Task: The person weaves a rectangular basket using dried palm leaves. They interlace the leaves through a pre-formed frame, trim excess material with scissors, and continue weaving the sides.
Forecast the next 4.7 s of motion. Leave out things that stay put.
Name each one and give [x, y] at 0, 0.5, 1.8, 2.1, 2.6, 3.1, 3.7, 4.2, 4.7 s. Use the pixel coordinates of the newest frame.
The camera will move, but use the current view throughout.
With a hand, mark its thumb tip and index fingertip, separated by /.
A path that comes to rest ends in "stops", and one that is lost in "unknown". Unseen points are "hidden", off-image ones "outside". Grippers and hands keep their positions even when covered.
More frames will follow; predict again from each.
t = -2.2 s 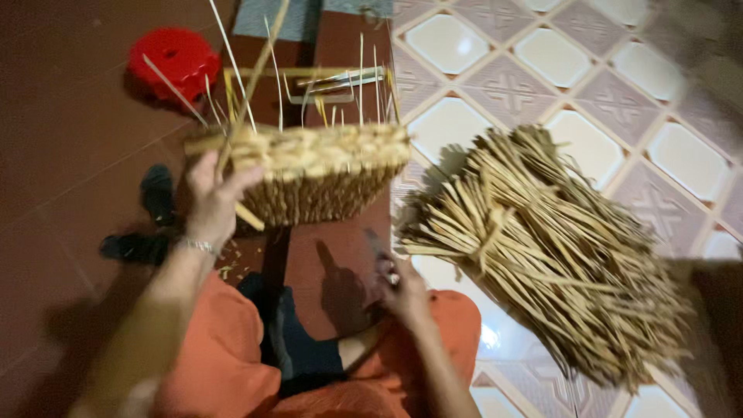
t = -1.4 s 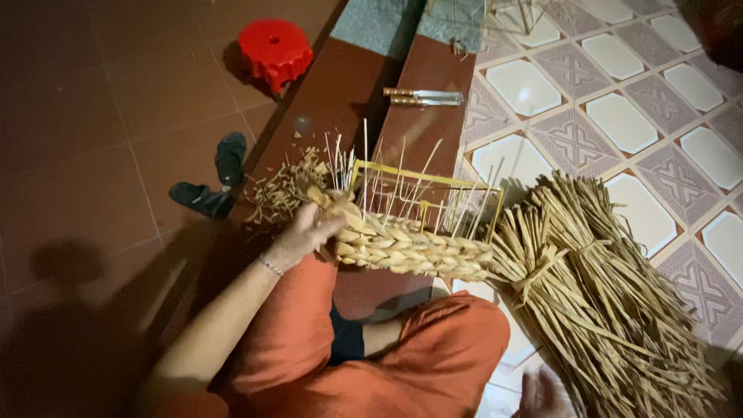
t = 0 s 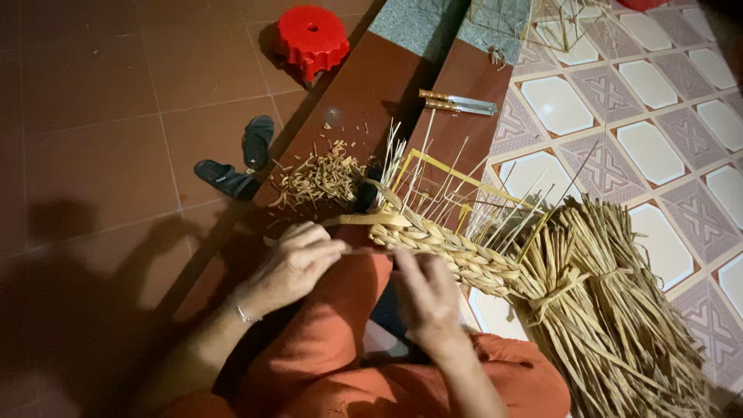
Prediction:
partly woven rectangular basket: [450, 235] [457, 233] [457, 241] [460, 244] [455, 238] [457, 243] [457, 247] [457, 242] [435, 244]
single dried leaf strip: [354, 250] [367, 274] [326, 198] [335, 191] [332, 181] [385, 143] [397, 185] [345, 191] [366, 189]
left hand: [336, 254]/[342, 246] [372, 290]/[383, 252] [396, 224]/[404, 219] [380, 240]/[378, 224] [357, 240]/[358, 231] [386, 210]/[388, 197] [382, 197]/[392, 178] [316, 159]/[310, 159] [358, 203]/[361, 205]
right hand: [401, 269]/[401, 248] [371, 282]/[371, 280] [416, 229]/[422, 229] [413, 218]/[430, 203] [402, 224]/[396, 201] [402, 214]/[408, 200] [382, 223]/[396, 211] [396, 221]/[401, 208] [492, 301]/[537, 298]

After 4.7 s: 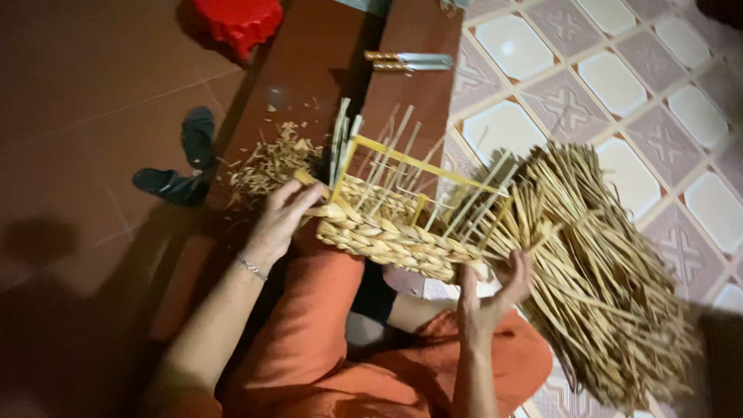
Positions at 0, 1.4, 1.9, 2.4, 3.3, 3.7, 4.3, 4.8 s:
partly woven rectangular basket: [406, 221] [414, 254] [365, 247] [380, 243] stops
tied bundle of dried leaves: hidden [590, 242] [590, 242] [590, 242] [584, 251] [581, 253] [603, 350] [586, 342]
tied bundle of dried leaves: [557, 273] [557, 273] [563, 278] [552, 294] [569, 294] stops
single dried leaf strip: [311, 183] [456, 287] [363, 278] [390, 266] stops
left hand: [319, 190]/[323, 192] [297, 262]/[303, 259] [270, 271]/[275, 267] [254, 301]/[265, 293] [265, 244]/[271, 233] [285, 280]/[290, 268] [454, 339]/[478, 295] [421, 291]/[416, 290]
right hand: [470, 269]/[514, 260] [418, 276]/[410, 273] [479, 237]/[494, 232] [475, 275]/[508, 273] [522, 230]/[561, 214] [551, 241]/[559, 213] [564, 326]/[567, 322] [551, 316]/[559, 310]

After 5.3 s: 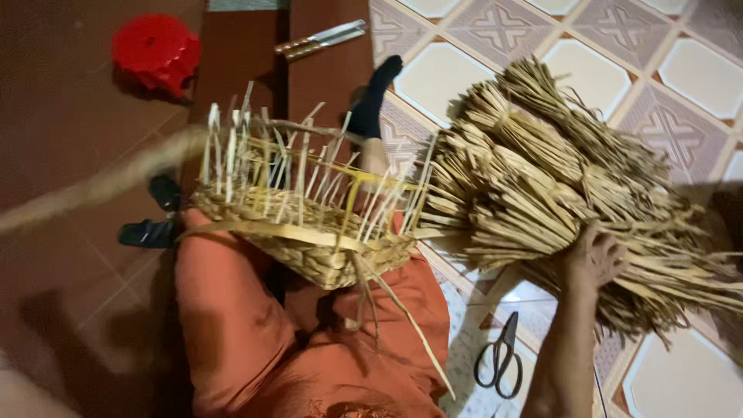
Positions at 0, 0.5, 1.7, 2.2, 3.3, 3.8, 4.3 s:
partly woven rectangular basket: [304, 221] [304, 221] [290, 214] [291, 217] [287, 213] [307, 210] [299, 215]
tied bundle of dried leaves: [592, 242] [548, 297] stops
single dried leaf strip: [104, 180] [139, 276] [323, 239] [278, 236] [246, 236] [290, 239] [318, 244]
left hand: [111, 273]/[126, 256] [265, 248]/[274, 239] [335, 246]/[337, 233] [391, 309]/[392, 298] [344, 235]/[348, 225] [245, 152]/[228, 155] [223, 232]/[196, 218]
right hand: [569, 245]/[597, 213] [411, 244]/[405, 239] [362, 248]/[361, 244] [364, 253]/[369, 238] [354, 263]/[361, 258] [368, 230]/[372, 231] [402, 190]/[405, 172]

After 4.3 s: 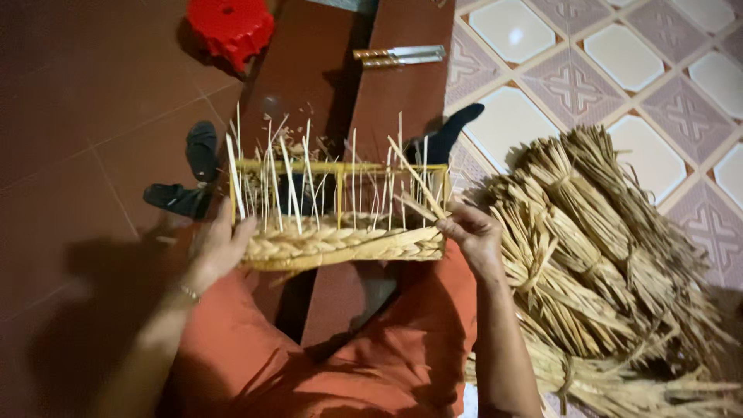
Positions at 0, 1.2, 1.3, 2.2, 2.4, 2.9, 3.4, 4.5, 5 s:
partly woven rectangular basket: [339, 223] [338, 233] [336, 233] [335, 238] [336, 237] [336, 235] [327, 236] [341, 233] [341, 233]
single dried leaf strip: [342, 252] [333, 281] [331, 288] [259, 289] [256, 287] [377, 311] [378, 306] [386, 305] [386, 305]
left hand: [254, 217]/[229, 196] [304, 286]/[297, 285] [295, 297]/[292, 290] [397, 239]/[386, 250] [403, 233]/[405, 231] [380, 251]/[372, 222] [352, 253]/[356, 245] [318, 248]/[324, 233] [299, 264]/[306, 258]
right hand: [439, 220]/[446, 202] [434, 235]/[436, 229] [434, 236]/[435, 229] [428, 241]/[427, 234] [427, 238]/[425, 232] [412, 249]/[410, 240] [414, 236]/[423, 225] [440, 319]/[444, 315] [381, 303]/[383, 288]

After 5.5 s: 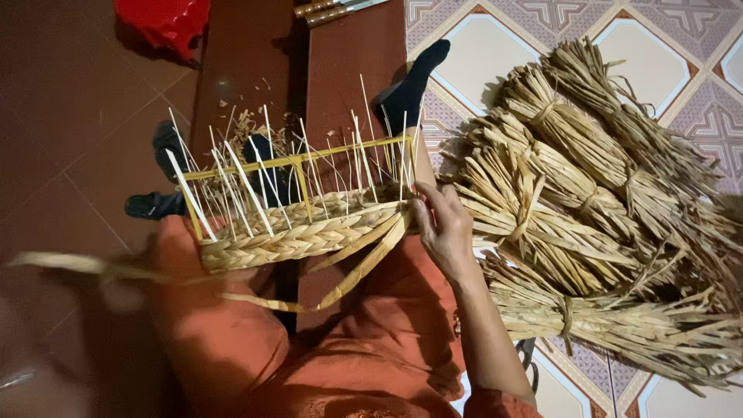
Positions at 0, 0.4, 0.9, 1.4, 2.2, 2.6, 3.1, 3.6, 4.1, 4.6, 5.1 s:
single dried leaf strip: [342, 288] [342, 288] [342, 288] [366, 244] [320, 183] [327, 206] [332, 278] stops
single dried leaf strip: [289, 248] [257, 236] [271, 240] [284, 234] hidden hidden hidden hidden [303, 233] [257, 229] [256, 225]
right hand: [417, 203]/[418, 188] [407, 209]/[410, 204] [412, 213]/[417, 209] [398, 204]/[391, 187] [402, 205]/[402, 199] [401, 204]/[401, 200] [386, 215]/[387, 210] [389, 200]/[388, 198] [390, 196]/[401, 183] [393, 231]/[410, 182] [391, 231]/[403, 197]

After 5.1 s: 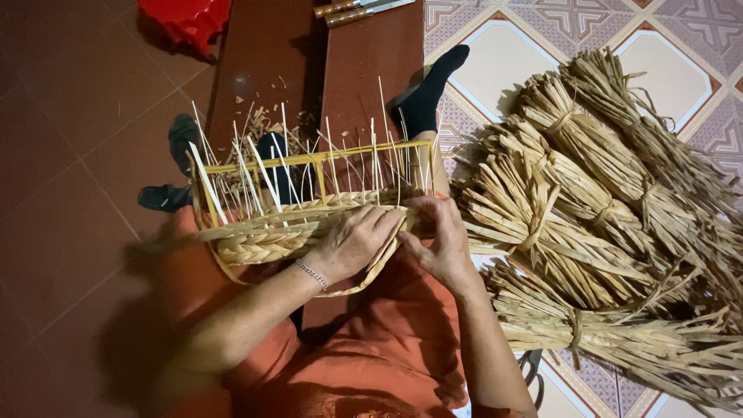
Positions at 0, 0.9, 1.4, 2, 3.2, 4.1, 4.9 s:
partly woven rectangular basket: [316, 215] [318, 215] [326, 214] stops
single dried leaf strip: [354, 287] [352, 277] [330, 223] [317, 204] hidden hidden hidden
left hand: [389, 227]/[396, 212] [360, 235]/[366, 225] [310, 227]/[303, 226] [387, 196]/[382, 199] [305, 226]/[306, 229] [348, 244]/[351, 239] [370, 248]/[371, 247]
right hand: [400, 234]/[415, 201] [401, 210]/[404, 199] [401, 226]/[393, 208] [404, 208]/[405, 206] [389, 202]/[398, 202] [384, 214]/[387, 208] [378, 210]/[380, 205]

